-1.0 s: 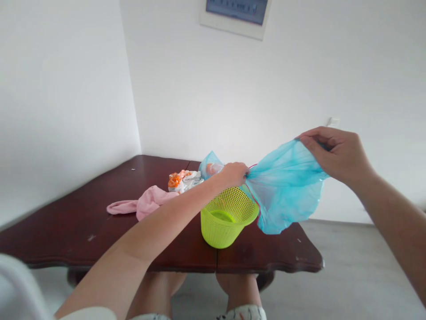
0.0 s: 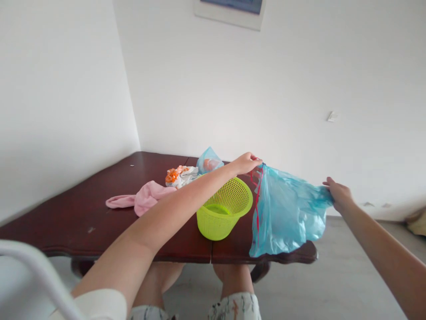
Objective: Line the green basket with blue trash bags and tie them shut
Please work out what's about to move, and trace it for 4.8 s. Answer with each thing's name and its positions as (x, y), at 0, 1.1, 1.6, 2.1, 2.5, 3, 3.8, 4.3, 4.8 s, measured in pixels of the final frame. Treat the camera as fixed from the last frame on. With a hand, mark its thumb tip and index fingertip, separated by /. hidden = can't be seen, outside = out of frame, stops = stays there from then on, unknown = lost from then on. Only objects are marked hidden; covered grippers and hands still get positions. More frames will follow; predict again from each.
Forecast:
blue drawstring trash bag: (288, 211) (276, 218) (273, 221) stops
left hand: (262, 162)/(261, 164) (170, 214)/(169, 207) (199, 231)/(192, 204) (182, 212)/(192, 204) (186, 212)/(191, 209) (189, 215)/(192, 215) (190, 217)/(194, 218) (190, 215)/(192, 218) (194, 218)/(192, 218)
right hand: (330, 170)/(324, 181) (242, 209)/(250, 201) (257, 208)/(260, 200) (257, 220)/(265, 212) (256, 214)/(263, 207) (256, 216)/(263, 208) (261, 222)/(265, 213) stops

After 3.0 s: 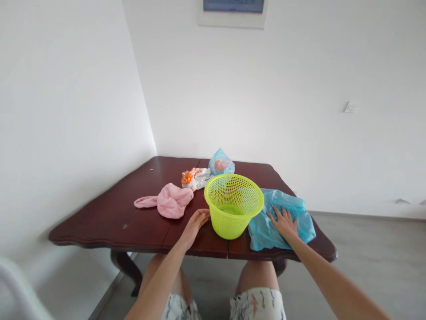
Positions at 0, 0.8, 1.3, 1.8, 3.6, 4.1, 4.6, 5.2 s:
crumpled white and orange plastic bag: (222, 166) (222, 166) (222, 166) (222, 166) (222, 166) (222, 166) (222, 165) (223, 157)
right hand: (270, 215)/(276, 207) (275, 221)/(279, 213) (274, 221)/(278, 213) (274, 219)/(276, 212) (277, 218)/(278, 214) (277, 218)/(278, 213) (275, 207)/(277, 203) (229, 163)/(229, 166)

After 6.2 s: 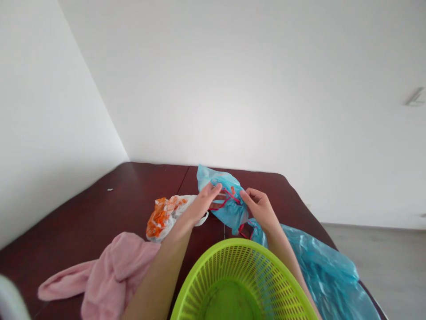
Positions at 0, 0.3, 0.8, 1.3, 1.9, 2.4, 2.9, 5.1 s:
blue drawstring trash bag: (224, 196) (224, 195) (230, 198) (231, 202) (226, 209) (223, 213) (219, 201) (225, 197)
crumpled white and orange plastic bag: (225, 187) (227, 193) (228, 201) (228, 202) (223, 193) (220, 213) (219, 202) (232, 179)
left hand: (224, 185)/(224, 188) (232, 199)/(230, 190) (201, 183)/(201, 179) unknown
right hand: (240, 190)/(248, 205) (244, 187)/(250, 200) (276, 181)/(277, 195) (282, 180)/(283, 192) (249, 192)/(254, 187) (248, 202)/(242, 191) (265, 196)/(265, 194) (232, 202)/(237, 187)

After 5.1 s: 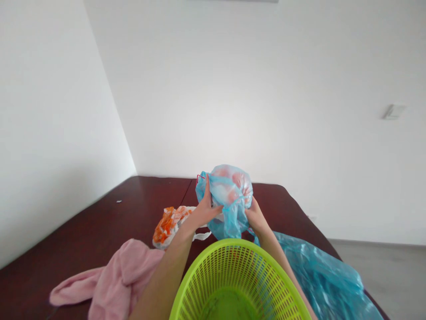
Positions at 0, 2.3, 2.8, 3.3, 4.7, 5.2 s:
blue drawstring trash bag: (225, 203) (312, 247) (352, 303) outside (333, 313) (333, 313)
crumpled white and orange plastic bag: (231, 187) (205, 205) (213, 208) (213, 208) (211, 197) (202, 210)
left hand: (227, 205)/(206, 174) (208, 202)/(202, 189) (211, 202)/(207, 201) (211, 204)/(208, 203) (206, 193)/(201, 187) (205, 212)/(196, 207)
right hand: (231, 207)/(236, 194) (369, 182)/(378, 190) (408, 203)/(421, 177) outside outside/(310, 312) outside/(311, 310)

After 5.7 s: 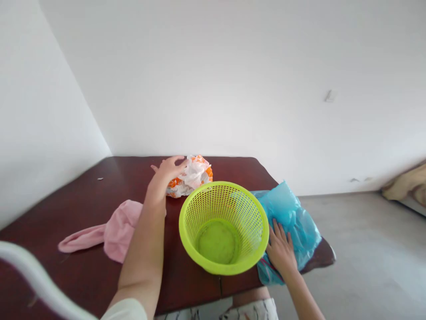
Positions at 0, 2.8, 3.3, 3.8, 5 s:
blue drawstring trash bag: (300, 240) (331, 289) (356, 315) outside outside
left hand: (190, 161)/(184, 161) (275, 225)/(270, 218) outside/(322, 293) (266, 304)/(279, 318) outside/(211, 310)

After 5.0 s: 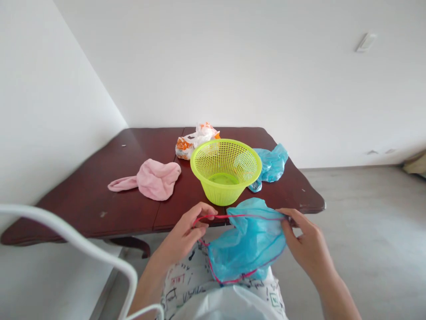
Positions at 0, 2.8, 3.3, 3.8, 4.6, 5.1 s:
blue drawstring trash bag: (246, 242) hidden (216, 166) (219, 167) (226, 165) (226, 165)

